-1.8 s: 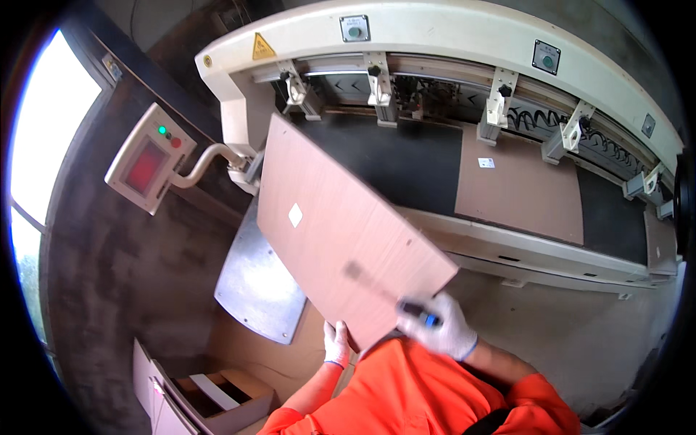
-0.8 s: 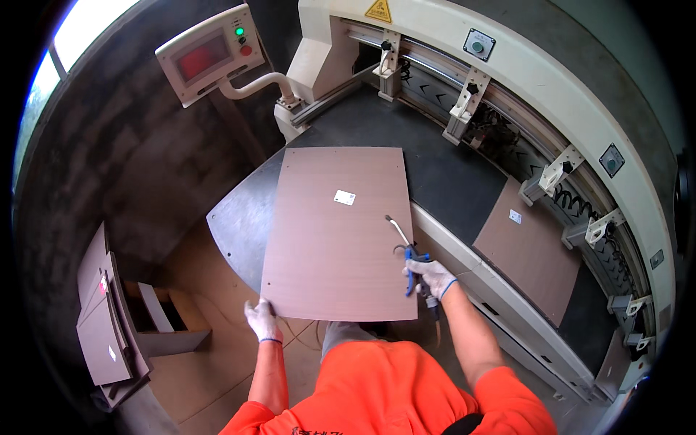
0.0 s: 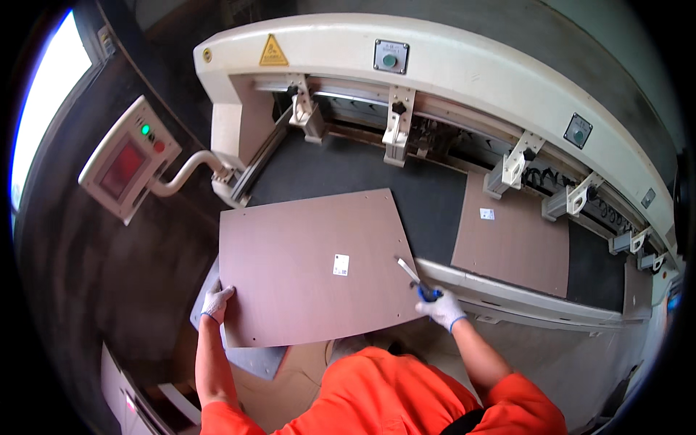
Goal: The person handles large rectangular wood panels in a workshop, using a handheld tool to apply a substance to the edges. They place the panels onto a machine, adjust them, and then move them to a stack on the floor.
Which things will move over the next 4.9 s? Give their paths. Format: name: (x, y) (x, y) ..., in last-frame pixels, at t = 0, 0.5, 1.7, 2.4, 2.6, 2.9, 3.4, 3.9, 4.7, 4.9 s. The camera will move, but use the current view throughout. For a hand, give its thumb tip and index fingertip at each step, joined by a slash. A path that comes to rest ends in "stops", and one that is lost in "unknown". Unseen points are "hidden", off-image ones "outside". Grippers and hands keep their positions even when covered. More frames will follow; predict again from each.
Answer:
pinkish-brown wood panel with white label: (310, 270) (335, 202) (344, 182) (347, 187) (351, 191) stops
blue air blow gun with metal nozzle: (423, 288) (399, 279) (416, 121) (419, 334) (423, 345) (446, 379) (458, 417) (486, 383) (504, 356) (508, 360)
left hand: (232, 290)/(230, 273) (337, 284)/(347, 245) (344, 254)/(355, 218) (344, 253)/(351, 215) (358, 249)/(358, 219) (404, 270)/(405, 246) (483, 355)/(496, 340) (490, 312)/(500, 299) (399, 323)/(384, 307) (411, 374)/(392, 368)
right hand: (418, 305)/(423, 299) (391, 293)/(402, 285) (409, 132)/(427, 144) (410, 344)/(411, 355) (413, 362)/(413, 368) (432, 393)/(434, 393) (443, 423)/(441, 421) (475, 393)/(474, 393) (503, 372)/(503, 371) (508, 374)/(506, 372)

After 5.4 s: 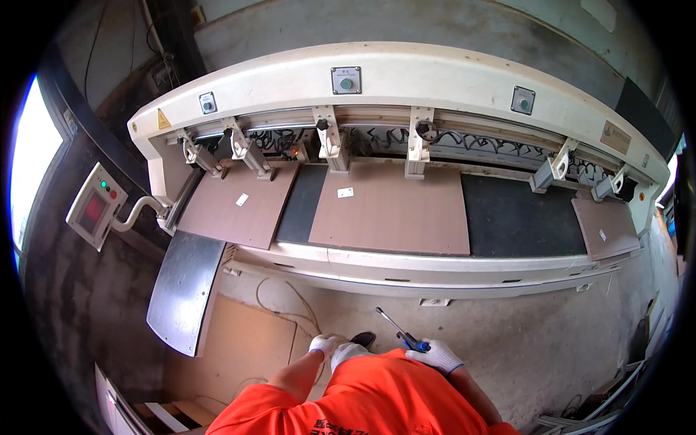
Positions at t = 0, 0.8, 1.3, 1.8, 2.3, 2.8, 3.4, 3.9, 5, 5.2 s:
pinkish-brown wood panel with white label: (235, 203) (235, 203) (228, 208) (212, 274) (192, 279) (187, 280) (209, 266) (220, 243) (221, 203) (223, 203)
blue air blow gun with metal nozzle: (409, 339) (403, 332) (353, 289) (322, 268) (322, 281) (323, 280) (330, 278) (318, 266) (287, 188) (286, 188)
left hand: (339, 337)/(335, 341) (308, 302)/(307, 300) (259, 250)/(262, 254) (245, 332)/(254, 324) (213, 345)/(225, 340) (211, 342)/(222, 335) (262, 295)/(272, 289) (214, 283)/(208, 288) (234, 246)/(216, 251) (234, 246)/(216, 251)
right hand: (408, 354)/(417, 352) (399, 346)/(406, 346) (348, 304)/(360, 307) (321, 276)/(335, 280) (325, 286)/(334, 287) (327, 286)/(336, 286) (333, 287)/(340, 286) (316, 275)/(322, 281) (283, 197)/(287, 195) (282, 197)/(286, 196)

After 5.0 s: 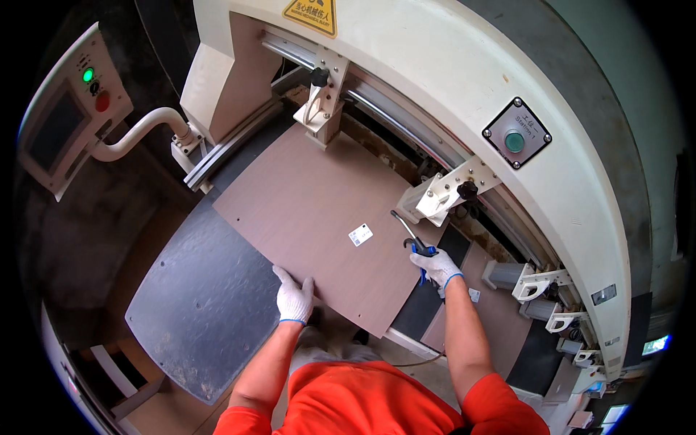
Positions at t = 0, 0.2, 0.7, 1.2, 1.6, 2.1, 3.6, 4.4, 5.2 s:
pinkish-brown wood panel with white label: (326, 226) (327, 225) (326, 222) (313, 272) (305, 272) (315, 258) (332, 215) stops
blue air blow gun with metal nozzle: (420, 246) (419, 246) (410, 264) (378, 292) (310, 219) (422, 287) (491, 227) (393, 354) (352, 341)
left hand: (308, 282)/(271, 268) (307, 280)/(270, 266) (249, 188)/(232, 174) (234, 303)/(211, 290) (237, 310)/(214, 296) (297, 338)/(279, 295) (313, 298)/(319, 246) (295, 267)/(286, 220) (219, 225)/(206, 200)
right hand: (412, 257)/(412, 250) (410, 256)/(411, 253) (403, 277)/(405, 269) (371, 305)/(388, 309) (308, 233)/(326, 240) (409, 295)/(414, 298) (480, 243)/(488, 250) (388, 369)/(393, 361) (343, 355)/(351, 355)

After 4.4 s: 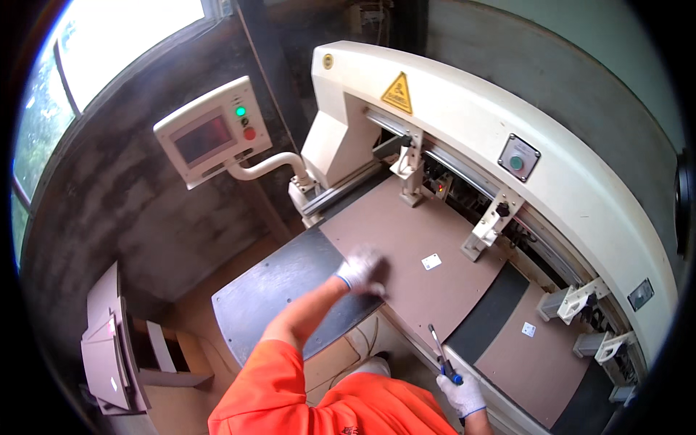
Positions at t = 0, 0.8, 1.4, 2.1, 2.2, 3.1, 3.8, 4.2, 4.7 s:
blue air blow gun with metal nozzle: (448, 368) (414, 356) (421, 367) (428, 409) (428, 412) (432, 423) (426, 423) (442, 429) (423, 400)
left hand: (380, 288)/(378, 250) (326, 244)/(319, 224) (357, 286)/(349, 269) (402, 300)/(409, 280) (402, 299)/(410, 280) (397, 305)/(403, 277) (395, 304)/(403, 278) (394, 308)/(401, 277) (392, 318)/(399, 288)
right hand: (441, 380)/(447, 377) (404, 367)/(411, 369) (413, 378)/(417, 374) (423, 417)/(426, 417) (423, 418)/(426, 419) (421, 429)/(423, 432) (416, 430)/outside (430, 433)/outside (416, 407)/(418, 410)

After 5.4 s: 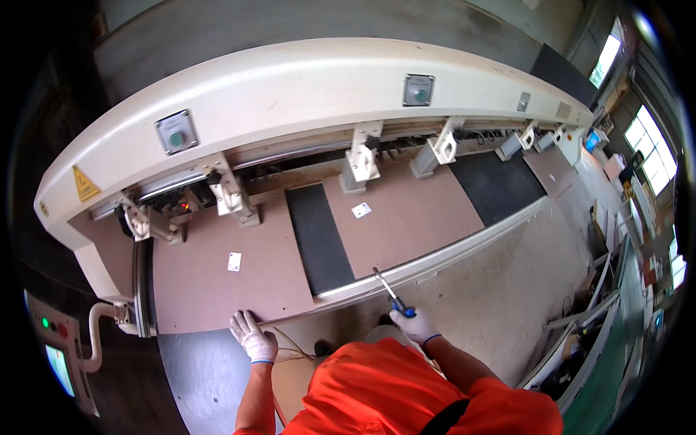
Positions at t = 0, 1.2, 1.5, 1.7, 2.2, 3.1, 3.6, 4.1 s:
pinkish-brown wood panel with white label: (226, 266) (226, 266) (226, 266) (222, 269) (229, 290) (250, 335) (252, 321) (232, 298)
blue air blow gun with metal nozzle: (398, 303) (502, 152) (519, 149) (526, 145) (406, 266) (376, 286) (310, 289) (274, 244)
left hand: (268, 332)/(248, 312) (323, 308)/(314, 306) (265, 330)/(267, 329) (257, 313)/(265, 310) (264, 339)/(269, 333) (313, 344)/(315, 342) (303, 400)/(313, 399) (295, 346)/(299, 344)
right hand: (391, 315)/(397, 323) (496, 153)/(494, 158) (514, 146)/(513, 151) (524, 146)/(523, 148) (416, 277)/(420, 276) (382, 297)/(388, 297) (314, 300)/(308, 286) (274, 257)/(275, 251)

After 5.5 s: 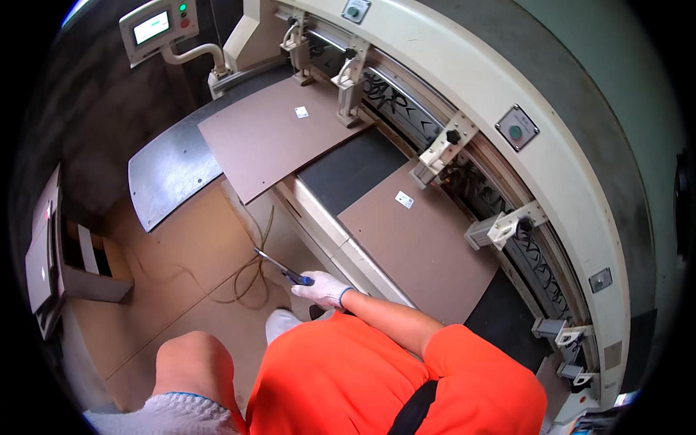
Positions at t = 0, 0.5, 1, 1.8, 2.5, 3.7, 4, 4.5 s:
blue air blow gun with metal nozzle: (294, 276) (285, 303) (261, 320) (251, 256) (233, 243) (248, 242) stops
right hand: (294, 289)/(304, 289) (285, 318)/(295, 321) (263, 333)/(277, 333) (253, 268)/(267, 271) (229, 253)/(244, 259) (241, 252)/(253, 258) stops

